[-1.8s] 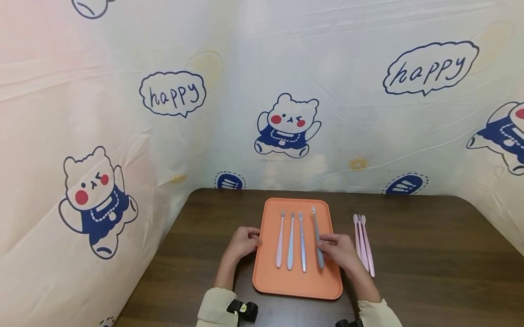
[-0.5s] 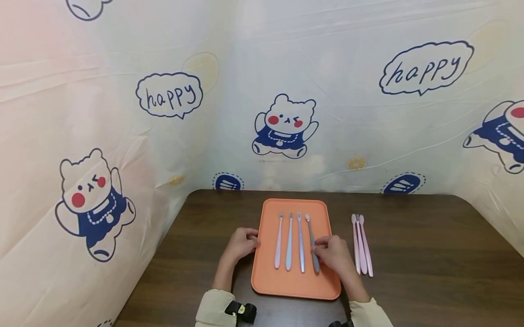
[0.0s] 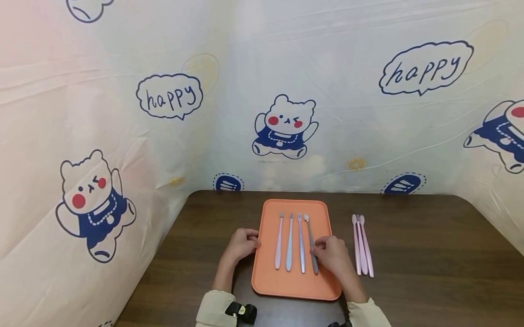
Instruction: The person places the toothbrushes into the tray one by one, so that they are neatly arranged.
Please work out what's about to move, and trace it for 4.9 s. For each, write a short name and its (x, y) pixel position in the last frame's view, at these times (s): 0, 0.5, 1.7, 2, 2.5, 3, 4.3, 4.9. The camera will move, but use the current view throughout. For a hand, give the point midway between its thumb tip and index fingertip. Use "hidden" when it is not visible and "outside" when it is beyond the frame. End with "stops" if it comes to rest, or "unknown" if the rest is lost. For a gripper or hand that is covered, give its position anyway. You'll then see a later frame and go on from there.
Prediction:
right hand: (306, 248) (307, 247) (313, 243) (317, 244) (332, 242) (351, 241) (363, 250) (363, 251)

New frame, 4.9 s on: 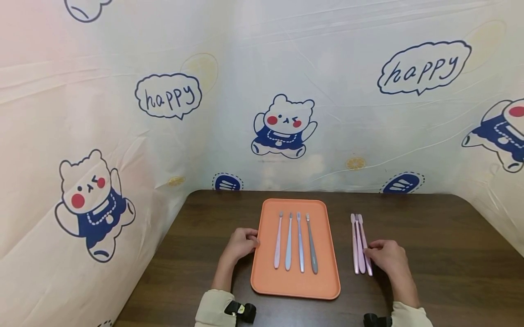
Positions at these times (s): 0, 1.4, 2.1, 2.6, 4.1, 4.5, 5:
pink toothbrush: (364, 244) (369, 245) (369, 244) (365, 242) (354, 237) (348, 238) (345, 238)
right hand: (361, 250) (364, 250) (363, 248) (359, 245) (349, 243) (343, 243) (339, 243)

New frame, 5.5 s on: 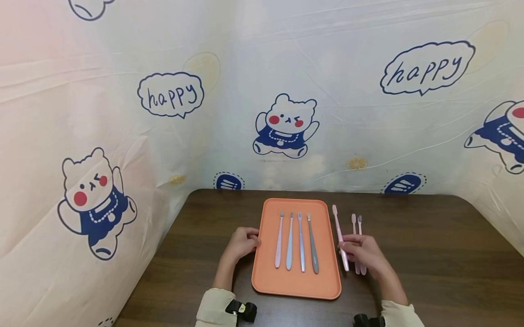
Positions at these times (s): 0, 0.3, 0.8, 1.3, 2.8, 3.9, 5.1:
pink toothbrush: (341, 238) (336, 238) (331, 239) (328, 240) (320, 243) stops
right hand: (334, 243) (330, 243) (325, 244) (321, 245) (314, 249) (317, 246) (345, 240)

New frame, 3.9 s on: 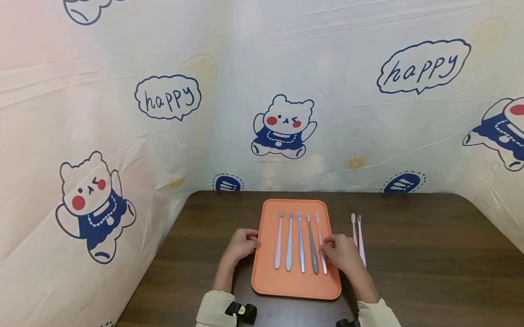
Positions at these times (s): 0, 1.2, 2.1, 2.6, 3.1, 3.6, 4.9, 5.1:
right hand: (316, 247) (344, 240) (359, 245) stops

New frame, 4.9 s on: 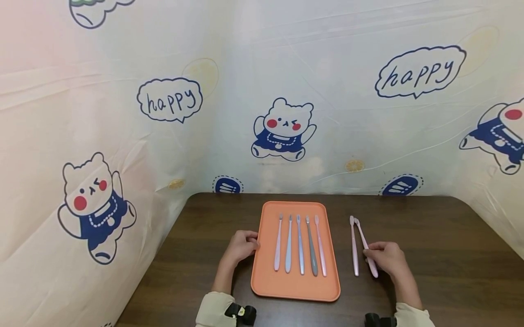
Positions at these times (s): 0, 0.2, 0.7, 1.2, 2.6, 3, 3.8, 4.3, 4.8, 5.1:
lilac toothbrush with dark bristles: (366, 248) (367, 247) (367, 244) (363, 242) (351, 241) (347, 241) (335, 243) stops
right hand: (359, 251) (359, 250) (359, 247) (356, 247) (344, 246) (339, 245) (328, 246) (327, 248) stops

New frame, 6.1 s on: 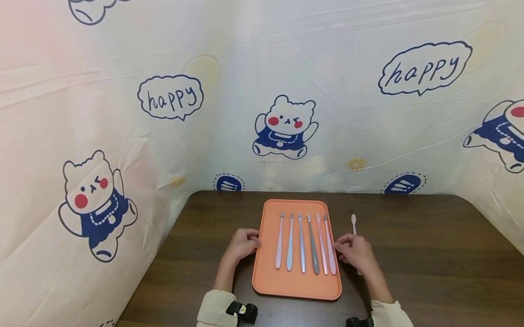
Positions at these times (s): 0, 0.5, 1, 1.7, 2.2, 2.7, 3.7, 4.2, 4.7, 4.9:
right hand: (329, 246) (339, 242) (349, 242) (354, 247) (351, 250) (352, 250) (351, 253) (351, 253) (346, 252) (343, 251)

